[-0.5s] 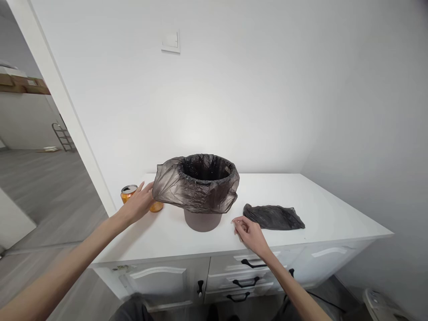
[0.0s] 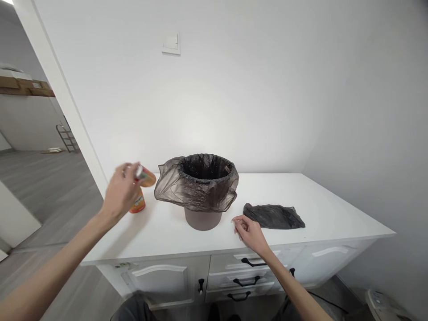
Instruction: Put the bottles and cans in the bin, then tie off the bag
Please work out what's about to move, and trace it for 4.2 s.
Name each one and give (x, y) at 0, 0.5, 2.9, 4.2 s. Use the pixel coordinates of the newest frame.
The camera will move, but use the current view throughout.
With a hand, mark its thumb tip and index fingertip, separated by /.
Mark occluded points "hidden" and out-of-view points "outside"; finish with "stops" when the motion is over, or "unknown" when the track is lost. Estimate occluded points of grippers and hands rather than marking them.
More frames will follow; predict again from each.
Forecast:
orange soda can: (175, 190) (208, 168) hidden hidden
orange soda can: (136, 202) hidden (164, 129) (203, 175)
right hand: (235, 220)/(233, 223) (235, 219)/(233, 223) (236, 222)/(233, 224) (230, 169)/(229, 171)

